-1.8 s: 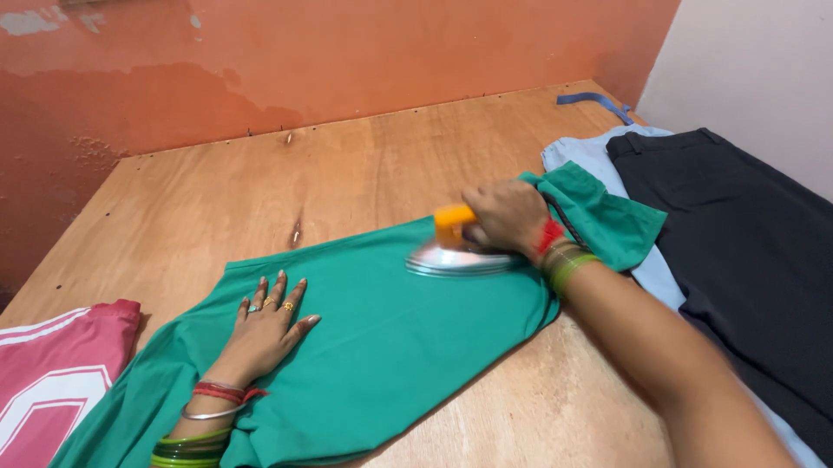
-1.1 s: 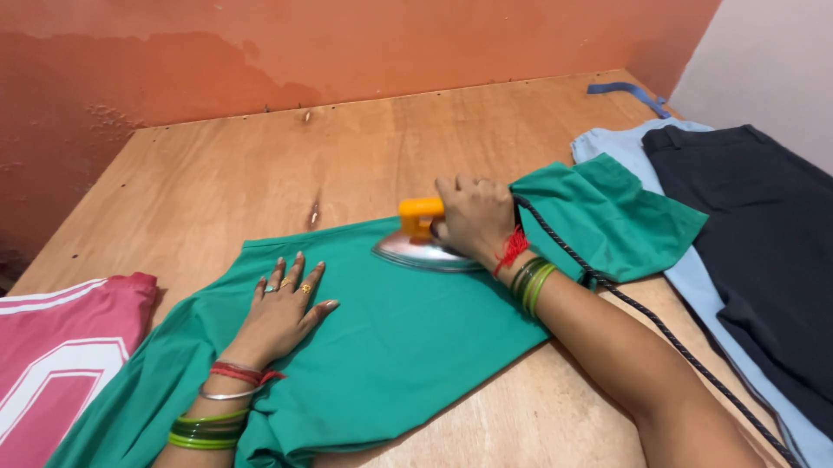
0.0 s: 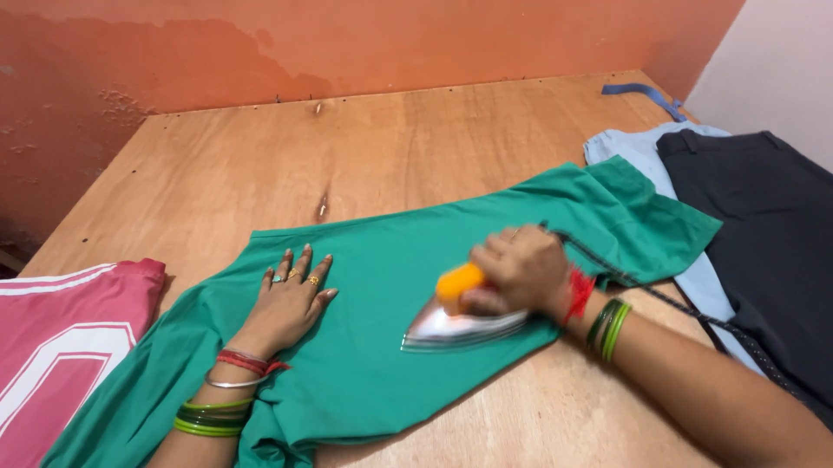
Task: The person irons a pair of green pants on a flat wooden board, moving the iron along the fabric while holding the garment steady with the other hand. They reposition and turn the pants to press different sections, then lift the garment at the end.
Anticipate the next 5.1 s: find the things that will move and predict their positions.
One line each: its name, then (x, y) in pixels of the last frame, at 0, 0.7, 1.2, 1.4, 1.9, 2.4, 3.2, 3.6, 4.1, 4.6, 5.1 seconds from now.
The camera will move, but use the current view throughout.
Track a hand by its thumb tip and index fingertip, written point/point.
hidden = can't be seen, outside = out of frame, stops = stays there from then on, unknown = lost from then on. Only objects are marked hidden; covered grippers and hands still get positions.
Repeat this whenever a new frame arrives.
iron with orange handle: (471, 312) (499, 295) (451, 292) (417, 256) (420, 326) (486, 215) (568, 230) (546, 302) (497, 278) (531, 359) (552, 342)
green pants: (384, 306) (384, 306) (384, 306) (384, 306) (384, 306) (384, 306) (420, 309) (395, 306) (413, 298) (416, 315) (401, 311)
left hand: (332, 293)/(328, 258) (377, 347)/(388, 284) (333, 305)/(333, 258) (322, 292)/(317, 252) (321, 291)/(316, 254) (341, 308)/(338, 264) (359, 351)/(347, 319) (401, 384)/(403, 370) (442, 305)/(440, 262) (416, 298)/(414, 254) (384, 264)/(368, 241)
right hand: (459, 297)/(490, 265) (491, 278)/(525, 256) (441, 272)/(465, 243) (397, 240)/(424, 221) (409, 318)/(432, 282) (466, 197)/(495, 188) (564, 209)/(592, 192) (538, 285)/(557, 252) (490, 261)/(519, 238) (529, 349)/(552, 316) (550, 335)/(567, 305)

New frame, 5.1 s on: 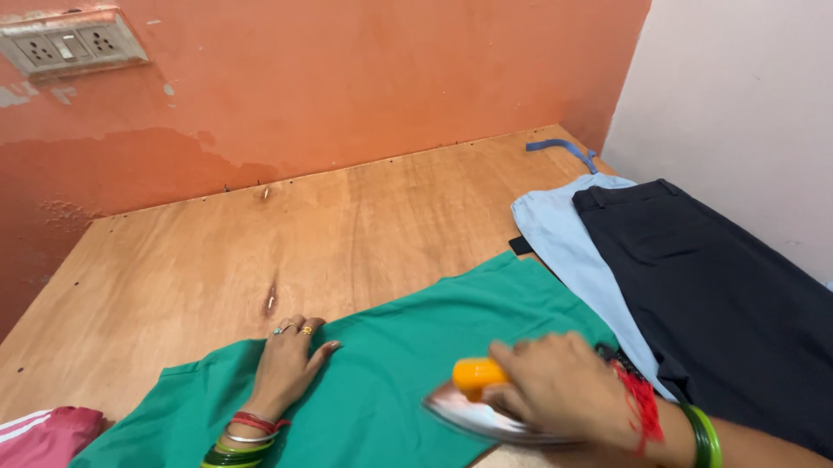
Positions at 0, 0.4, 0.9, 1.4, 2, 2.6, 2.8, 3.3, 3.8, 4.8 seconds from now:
iron with orange handle: (502, 403) (507, 464) (522, 449) (538, 434) (538, 434) (538, 434) (538, 434) (538, 434) (538, 434) (443, 298)
green pants: (351, 396) (323, 397) (333, 367) (321, 368) (319, 364) (326, 367) (322, 370) (306, 369) stops
left hand: (337, 342)/(321, 320) (272, 332)/(259, 348) (281, 330)/(267, 328) (279, 339)/(265, 339) (275, 333)/(265, 340) (274, 333)/(264, 332) (273, 333)/(263, 324) (381, 383)/(359, 325) (377, 379)/(357, 324) (379, 457)/(358, 397)
right hand: (494, 401)/(508, 366) outside (444, 239)/(457, 215) (431, 229)/(437, 221) (441, 220)/(446, 218) (463, 244)/(472, 228) (483, 245)/(498, 234) (390, 316)/(385, 273) (445, 250)/(452, 220) (432, 280)/(426, 256)

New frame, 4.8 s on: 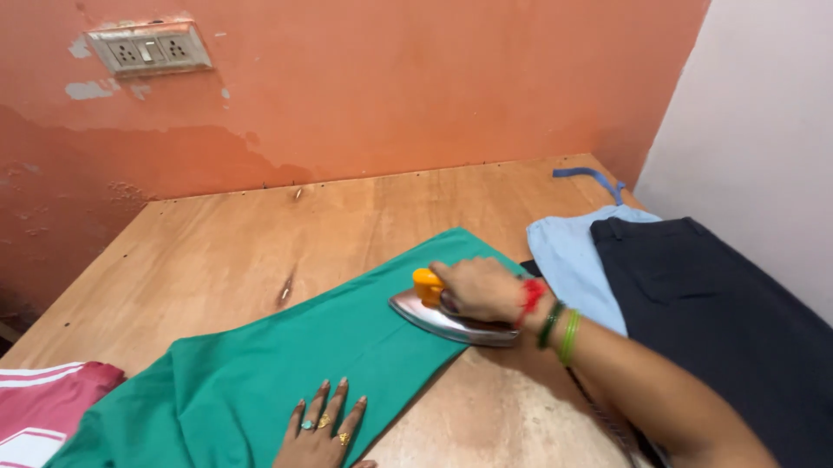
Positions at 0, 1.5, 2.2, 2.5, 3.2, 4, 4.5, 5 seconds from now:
iron with orange handle: (452, 312) (445, 325) (450, 269) (454, 314) (448, 333) (391, 414) (461, 259) (413, 268)
left hand: (371, 460)/(360, 398) (358, 421)/(354, 371) (375, 427)/(370, 375) (372, 428)/(375, 371) (366, 428)/(370, 370) outside/(341, 385) outside/(336, 392) outside/(333, 397)
right hand: (442, 292)/(439, 268) (441, 302)/(428, 285) (445, 257)/(446, 245) (451, 291)/(451, 271) (444, 304)/(453, 287) (394, 380)/(398, 363) (439, 249)/(462, 230) (402, 248)/(411, 235)

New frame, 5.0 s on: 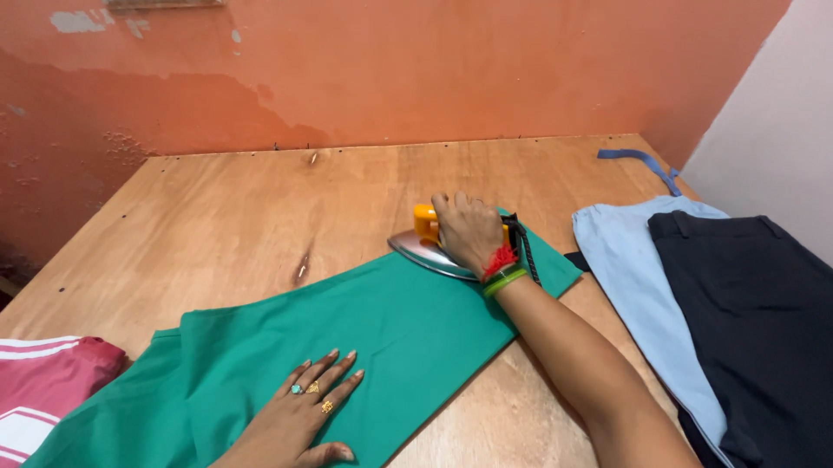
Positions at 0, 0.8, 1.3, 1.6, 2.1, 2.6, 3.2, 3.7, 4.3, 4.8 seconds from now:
iron with orange handle: (441, 244) (495, 237) (504, 235) (473, 230) (439, 244) (350, 372) (394, 428) (494, 220) (465, 225) (476, 225)
left hand: (349, 459)/(351, 377) (358, 457)/(360, 372) (364, 451)/(364, 368) (360, 446)/(362, 369) (329, 387)/(322, 342) (234, 324)/(268, 304) (260, 328)/(270, 306) (331, 382)/(321, 335) stops
right hand: (432, 222)/(443, 209) (486, 208)/(504, 191) (492, 205)/(511, 191) (456, 211)/(473, 190) (440, 215)/(444, 196) (347, 319)/(348, 310) (388, 389)/(387, 367) (500, 188)/(506, 183) (461, 211)/(470, 193) (478, 198)/(487, 192)

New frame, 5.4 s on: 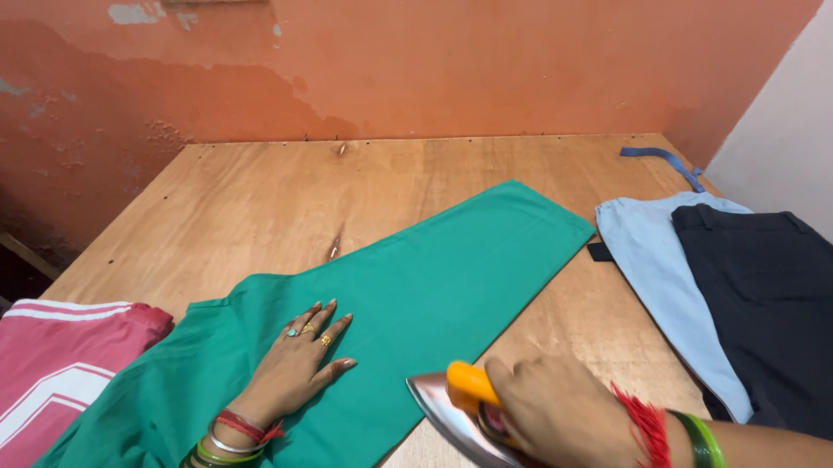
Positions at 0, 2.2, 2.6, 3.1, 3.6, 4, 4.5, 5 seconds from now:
iron with orange handle: (482, 419) (449, 404) (339, 320) (361, 371) (325, 289) (425, 345) (461, 263) (412, 243)
green pants: (345, 331) (278, 374) (292, 359) (291, 370) (302, 359) (315, 350) stops
left hand: (352, 362)/(348, 313) outside (256, 376)/(244, 316) (226, 386)/(227, 358) (200, 370)/(209, 356) (281, 396)/(282, 357) (321, 454)/(334, 368) (313, 408)/(316, 355)
right hand: (496, 413)/(512, 390) (428, 383)/(385, 322) (307, 303)/(297, 260) (349, 350)/(337, 327) (304, 270)/(306, 256) (418, 325)/(425, 302) (463, 240)/(463, 226) (405, 215)/(414, 211)

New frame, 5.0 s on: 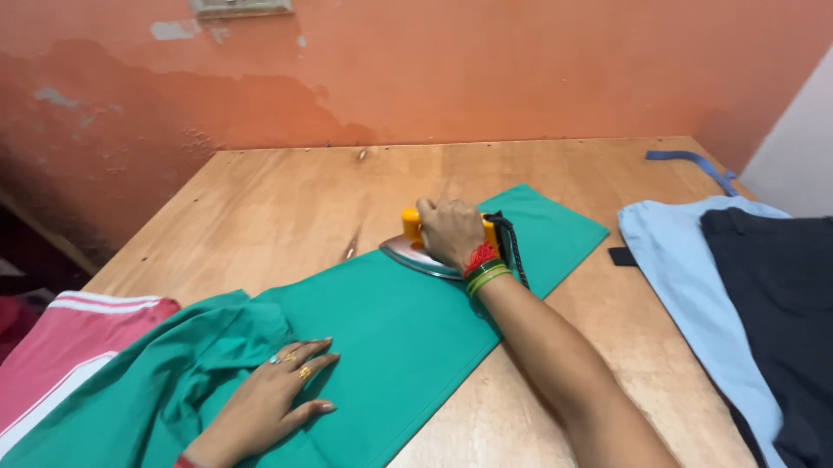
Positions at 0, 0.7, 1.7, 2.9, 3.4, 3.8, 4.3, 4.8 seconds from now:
iron with orange handle: (429, 247) (539, 205) (500, 293) (484, 272) (372, 404) (475, 325) (426, 409) (540, 226)
left hand: (329, 407)/(333, 354) (351, 432)/(361, 368) (353, 410)/(361, 352) (330, 371)/(331, 323) (280, 356)/(301, 317) (326, 386)/(329, 342) (336, 410)/(335, 349) (331, 405)/(333, 347)
right hand: (423, 219)/(432, 215) (540, 184)/(554, 165) (498, 270)/(499, 254) (495, 249)/(507, 232) (363, 370)/(379, 344) (480, 292)/(486, 273) (422, 354)/(435, 344) (551, 198)/(559, 179)

